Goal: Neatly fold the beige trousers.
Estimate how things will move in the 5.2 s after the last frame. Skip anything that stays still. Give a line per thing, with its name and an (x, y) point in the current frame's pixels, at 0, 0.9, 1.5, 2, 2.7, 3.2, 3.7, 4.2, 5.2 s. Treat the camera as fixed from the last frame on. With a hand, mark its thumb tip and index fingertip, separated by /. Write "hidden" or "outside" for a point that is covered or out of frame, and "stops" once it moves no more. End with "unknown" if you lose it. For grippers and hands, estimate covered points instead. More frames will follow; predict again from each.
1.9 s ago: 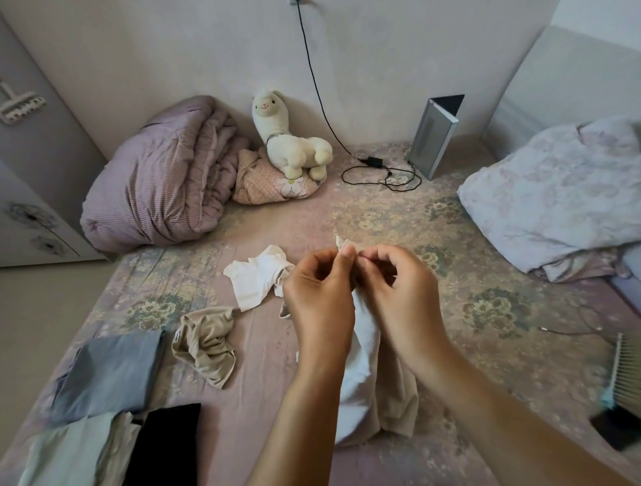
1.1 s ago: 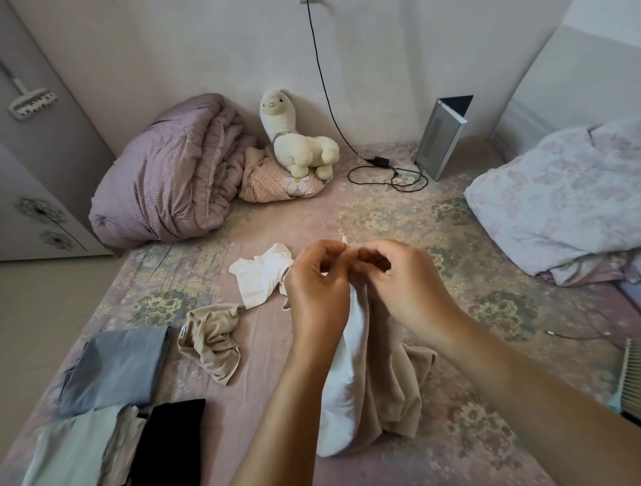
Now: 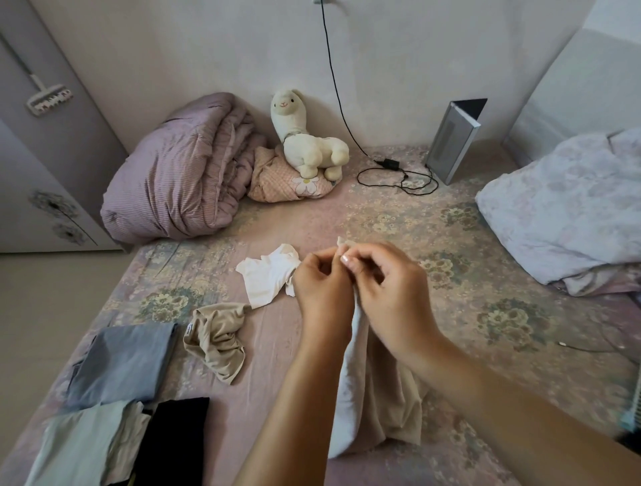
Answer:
beige trousers: (373, 376) (369, 373) (366, 380) (367, 378) (363, 369) (367, 376) (360, 372) (359, 363) (355, 337)
left hand: (340, 253)/(347, 259) (355, 244)/(354, 247) (358, 242)/(361, 269) (346, 244)/(357, 260) (341, 241)/(342, 267) (348, 257)/(353, 278) (348, 262)/(354, 268) (350, 257)/(349, 254) (268, 210)/(245, 204)
right hand: (355, 252)/(350, 252) (359, 259)/(360, 258) (368, 249)/(366, 251) (362, 246)/(361, 249) (356, 247)/(358, 253) (371, 255)/(364, 262) (354, 268)/(352, 278) (358, 263)/(359, 253) (425, 237)/(469, 224)

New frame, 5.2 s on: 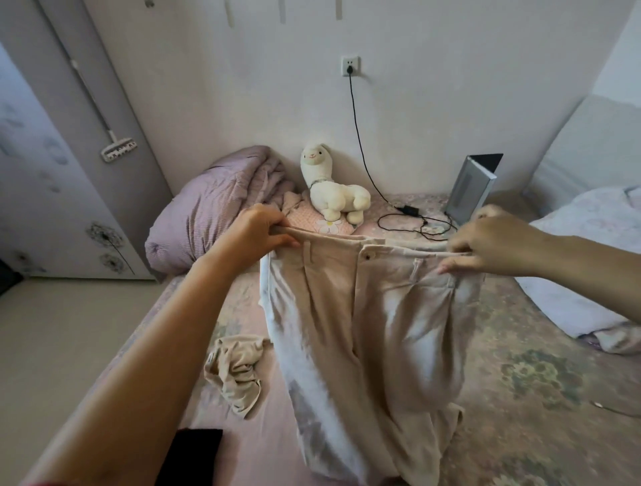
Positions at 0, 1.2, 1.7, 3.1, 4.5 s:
beige trousers: (369, 356) (376, 228) (389, 175) outside (582, 208)
left hand: (299, 240)/(280, 235) (284, 49)/(255, 30) outside (504, 67)/outside (371, 21)/(371, 47)
right hand: (432, 268)/(472, 259) outside outside outside outside

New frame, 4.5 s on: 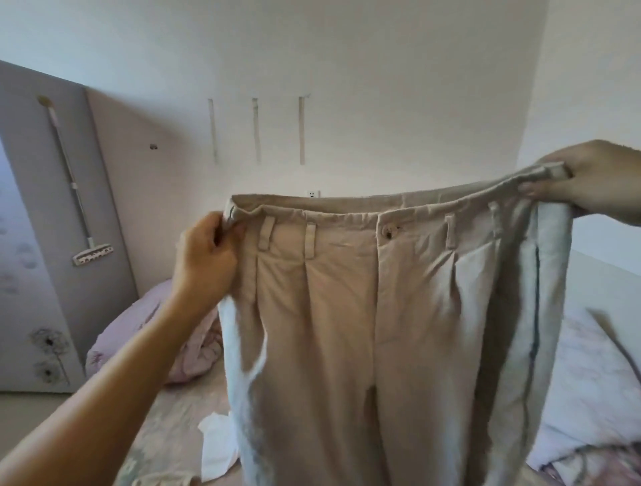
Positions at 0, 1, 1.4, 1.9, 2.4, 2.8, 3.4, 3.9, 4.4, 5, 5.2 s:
beige trousers: (383, 361) (315, 447) (322, 457) (330, 453) (326, 466) (314, 478) outside outside outside outside outside
left hand: (240, 226)/(232, 246) (275, 375)/(268, 377) (285, 370)/(282, 371) (312, 416)/(310, 401) (311, 413)/(308, 397) outside outside outside outside outside outside
right hand: (515, 188)/(511, 192) (364, 370)/(368, 375) (361, 376)/(363, 378) (337, 407)/(348, 395) (329, 435)/(336, 422) (311, 462)/(317, 445) outside outside outside outside outside

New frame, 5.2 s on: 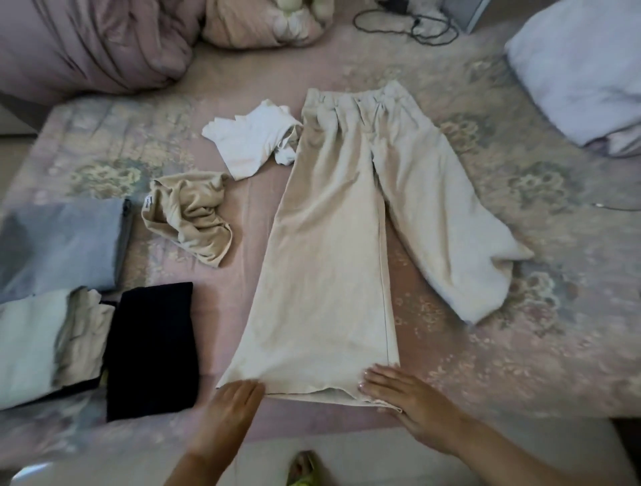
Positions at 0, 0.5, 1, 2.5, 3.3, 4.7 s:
beige trousers: (363, 230) (390, 270) (388, 227) (381, 218) (395, 204) (434, 211)
left hand: (247, 403)/(263, 383) outside (299, 266)/(309, 259) (265, 333)/(262, 334) (456, 303)/(454, 307) (520, 315)/(500, 322)
right hand: (376, 395)/(357, 374) (432, 473)/(403, 439) (405, 273)/(402, 278) (390, 336)/(394, 341) (511, 265)/(522, 256) (561, 265)/(560, 274)

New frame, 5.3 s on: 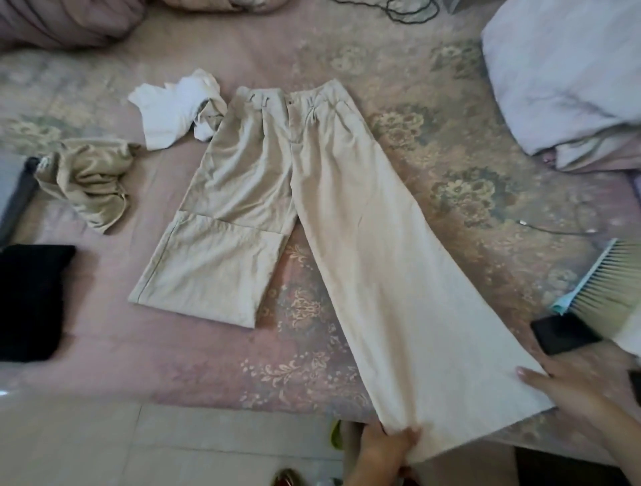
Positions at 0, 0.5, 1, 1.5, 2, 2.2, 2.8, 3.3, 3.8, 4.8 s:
beige trousers: (320, 230) (313, 222) (307, 197) (303, 203) (298, 205) stops
left hand: (444, 432)/(407, 421) (380, 359)/(363, 352) (313, 256)/(319, 261) (321, 266)/(320, 273) (325, 233)/(318, 234) (308, 230)/(302, 230) (367, 305)/(355, 285) (239, 301)/(236, 269) (150, 284)/(172, 279) (182, 230)/(191, 222)
right hand: (505, 365)/(509, 370) (478, 312)/(478, 304) (422, 230)/(423, 233) (423, 235)/(430, 241) (394, 209)/(398, 205) (403, 203)/(403, 201) (379, 272)/(380, 254) (308, 249)/(319, 228) (197, 327)/(214, 297) (258, 318)/(253, 297)

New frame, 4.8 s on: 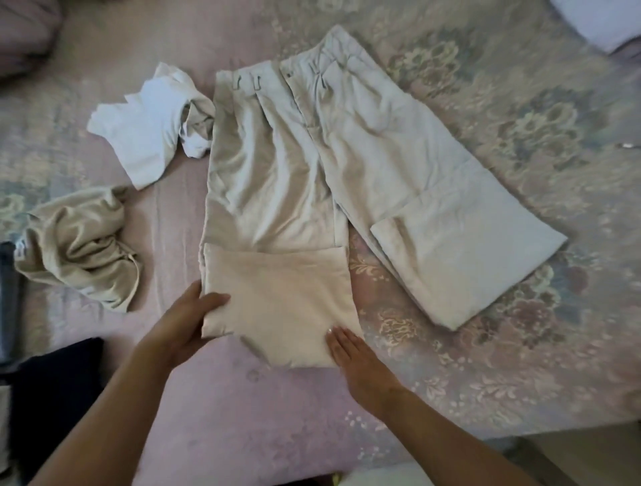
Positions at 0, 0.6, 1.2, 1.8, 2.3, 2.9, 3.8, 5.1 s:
beige trousers: (340, 200) (376, 162) (387, 181) (377, 187) (391, 190) (390, 192) (348, 233) (343, 199)
left hand: (232, 293)/(235, 275) (516, 155)/(491, 144) (452, 293)/(464, 307) (457, 303)/(452, 306) (448, 310)/(452, 323) (408, 315)/(408, 322) (413, 249)/(409, 246) (378, 164)/(366, 156)
right hand: (356, 366)/(335, 337) (473, 303)/(466, 302) (473, 301)/(466, 294) (516, 195)/(519, 197) (550, 238)/(558, 247) (531, 267)/(530, 269) (437, 241)/(434, 242) (357, 42)/(355, 48)

